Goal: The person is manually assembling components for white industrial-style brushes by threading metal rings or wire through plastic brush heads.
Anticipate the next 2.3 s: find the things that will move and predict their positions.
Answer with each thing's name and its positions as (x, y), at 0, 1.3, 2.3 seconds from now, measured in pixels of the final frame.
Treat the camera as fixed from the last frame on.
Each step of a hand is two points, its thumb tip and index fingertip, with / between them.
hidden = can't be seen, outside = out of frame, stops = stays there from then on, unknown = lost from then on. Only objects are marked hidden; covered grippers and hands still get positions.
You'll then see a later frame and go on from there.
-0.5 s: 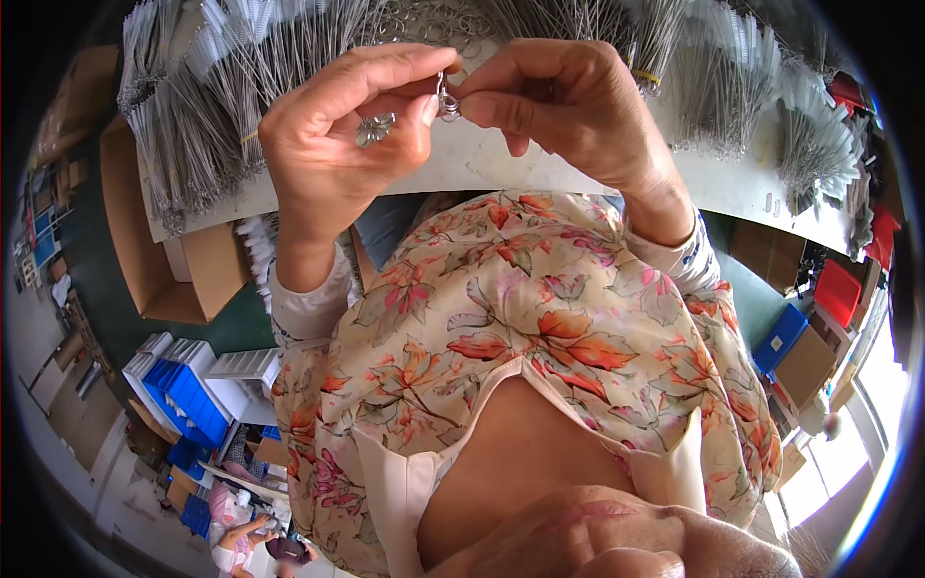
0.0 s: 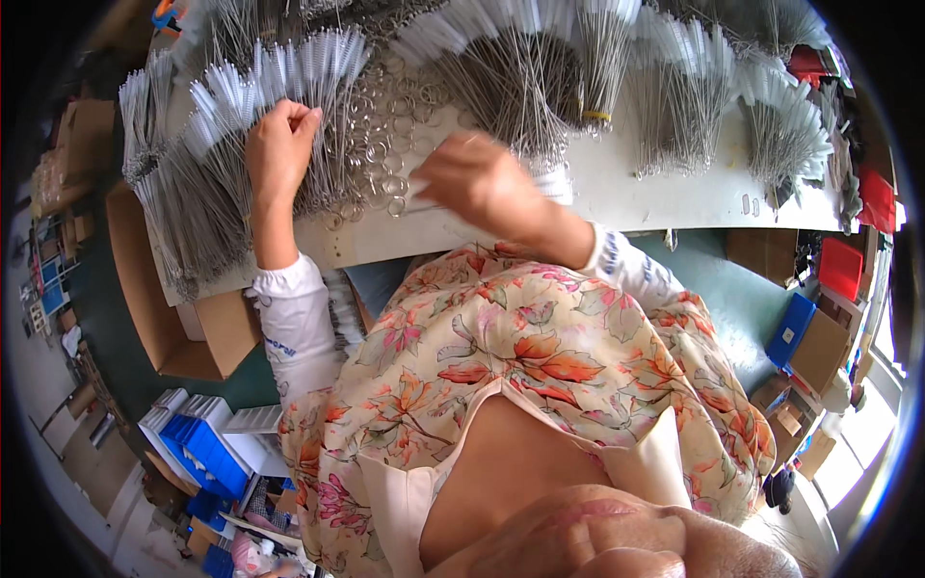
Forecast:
left hand: (318, 110)/(305, 118) (190, 192)/(193, 204) (177, 215)/(171, 202)
right hand: (433, 190)/(427, 183) (745, 95)/(739, 88) (769, 102)/(768, 99)

